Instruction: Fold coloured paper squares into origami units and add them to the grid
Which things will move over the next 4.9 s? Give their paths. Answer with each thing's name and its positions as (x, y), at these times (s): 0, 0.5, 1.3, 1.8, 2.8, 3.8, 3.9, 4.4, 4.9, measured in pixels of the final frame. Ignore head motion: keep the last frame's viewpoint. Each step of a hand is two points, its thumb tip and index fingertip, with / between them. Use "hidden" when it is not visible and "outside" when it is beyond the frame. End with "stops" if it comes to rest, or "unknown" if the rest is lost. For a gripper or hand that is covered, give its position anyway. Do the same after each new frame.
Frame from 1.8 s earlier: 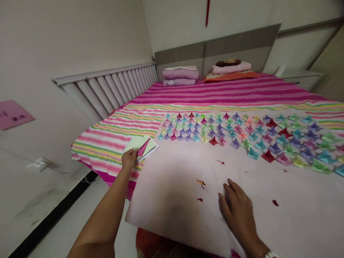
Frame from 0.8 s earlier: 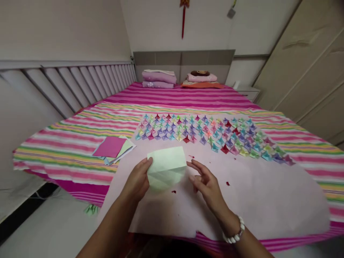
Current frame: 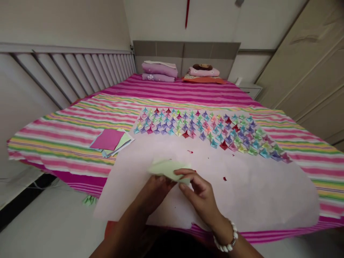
light green paper square: (171, 171) (170, 173) (169, 170) (172, 163) (180, 174) (181, 184) (179, 181) (178, 185) (178, 184)
left hand: (167, 175)/(174, 164) (168, 164)/(171, 161) (171, 169)/(173, 164) (176, 176)/(179, 169) (172, 179)/(169, 177) (175, 180)/(174, 182) (172, 178)/(172, 178) (172, 181)/(173, 178) (171, 181)/(172, 178)
right hand: (181, 184)/(179, 181) (182, 177)/(184, 167) (186, 185)/(177, 177) (183, 174)/(180, 176) (181, 173)/(178, 168) (187, 159)/(187, 163) (194, 157)/(185, 159) (180, 172)/(177, 171) (178, 176)/(176, 170)

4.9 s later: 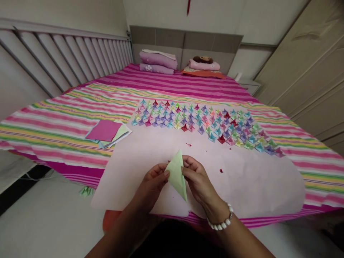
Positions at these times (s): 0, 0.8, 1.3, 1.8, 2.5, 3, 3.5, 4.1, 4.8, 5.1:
light green paper square: (177, 174) (174, 177) (177, 162) (176, 164) (176, 164) (175, 165) (175, 165) (176, 166) (177, 163) (178, 164)
left hand: (170, 172)/(171, 169) (171, 175)/(169, 158) (168, 161)/(176, 161) (177, 169)/(179, 166) (178, 168)/(181, 166) (175, 165)/(178, 170) (173, 168)/(170, 178) (175, 169)/(171, 181) (173, 170)/(169, 151) (173, 169)/(174, 163)
right hand: (178, 166)/(176, 161) (176, 170)/(173, 167) (188, 161)/(182, 162) (179, 167)/(182, 170) (181, 164)/(182, 171) (184, 163)/(182, 173) (187, 169)/(188, 157) (184, 170)/(189, 160) (181, 169)/(182, 171) (180, 170)/(181, 170)

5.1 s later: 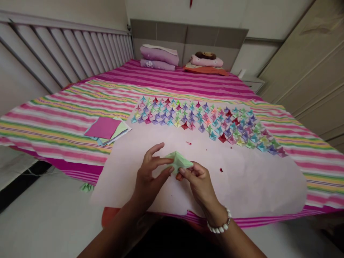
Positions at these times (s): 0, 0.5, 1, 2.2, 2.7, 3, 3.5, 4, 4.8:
light green paper square: (177, 163) (177, 164) (175, 162) (173, 164) (174, 163) (174, 167) (180, 164) (176, 177) (174, 169)
left hand: (171, 168)/(173, 162) (167, 170)/(172, 172) (170, 170)/(167, 167) (171, 168)/(173, 166) (173, 166)/(163, 146) (174, 166)/(172, 170) (174, 164)/(175, 164) (175, 170)/(174, 170) (173, 168)/(176, 164)
right hand: (179, 169)/(180, 169) (180, 169)/(180, 170) (178, 170)/(178, 171) (176, 173)/(175, 171) (176, 167)/(178, 169) (172, 170)/(173, 167) (177, 165)/(177, 161) (181, 176)/(178, 155) (179, 169)/(182, 165)

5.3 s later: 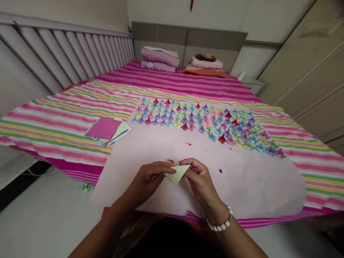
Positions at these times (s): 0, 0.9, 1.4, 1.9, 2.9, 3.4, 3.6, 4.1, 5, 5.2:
left hand: (165, 172)/(177, 173) (161, 161)/(169, 162) (169, 172)/(170, 167) (171, 180)/(179, 174) (167, 162)/(173, 162) (171, 168)/(174, 163) (172, 170)/(174, 165) (174, 169)/(174, 168) (178, 170)/(180, 165) (179, 171)/(181, 165)
right hand: (181, 170)/(181, 163) (178, 171)/(179, 173) (178, 169)/(180, 170) (178, 169)/(180, 170) (178, 171)/(179, 175) (181, 165)/(179, 172) (179, 166)/(178, 171) (176, 170)/(176, 168) (181, 168)/(180, 165) (182, 165)/(182, 164)

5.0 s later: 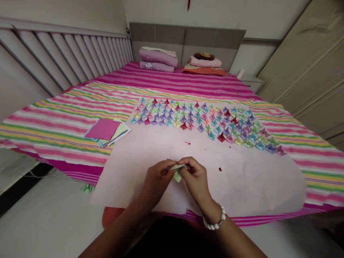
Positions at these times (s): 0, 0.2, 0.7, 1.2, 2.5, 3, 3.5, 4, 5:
light green paper square: (177, 173) (178, 170) (176, 161) (176, 163) (175, 162) (177, 164) (178, 168) (178, 167) (177, 162)
left hand: (177, 169)/(179, 164) (178, 170)/(180, 164) (175, 166)/(177, 167) (180, 170)/(180, 164) (173, 167)/(171, 161) (176, 168)/(174, 162) (177, 170)/(177, 165) (173, 168)/(179, 168) (179, 171)/(169, 163)
right hand: (180, 167)/(179, 164) (180, 164)/(181, 163) (183, 165)/(179, 160) (174, 171)/(177, 174) (175, 169)/(177, 177) (181, 169)/(181, 159) (179, 168)/(181, 166) (182, 169)/(181, 166) (178, 167)/(181, 169)

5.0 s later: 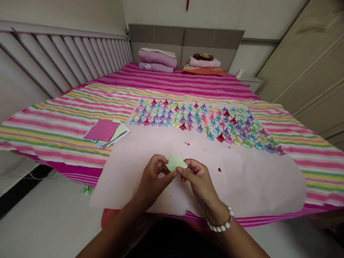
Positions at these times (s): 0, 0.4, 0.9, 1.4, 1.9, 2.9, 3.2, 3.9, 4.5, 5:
light green paper square: (176, 163) (175, 166) (174, 159) (180, 168) (178, 165) (176, 172) (176, 167) (172, 169) (172, 168) (172, 163)
left hand: (178, 172)/(167, 164) (174, 165)/(173, 172) (178, 167)/(177, 166) (174, 172)/(175, 169) (168, 163)/(173, 162) (173, 166)/(174, 168) (176, 172)/(171, 167) (178, 173)/(172, 157) (167, 159)/(173, 163) (174, 165)/(174, 167)
right hand: (176, 168)/(179, 170) (177, 167)/(179, 172) (181, 162)/(179, 169) (180, 171)/(177, 159) (179, 168)/(181, 167) (180, 171)/(179, 167) (180, 169)/(178, 161) (178, 166)/(179, 171) (178, 165)/(176, 170) (181, 164)/(181, 167)

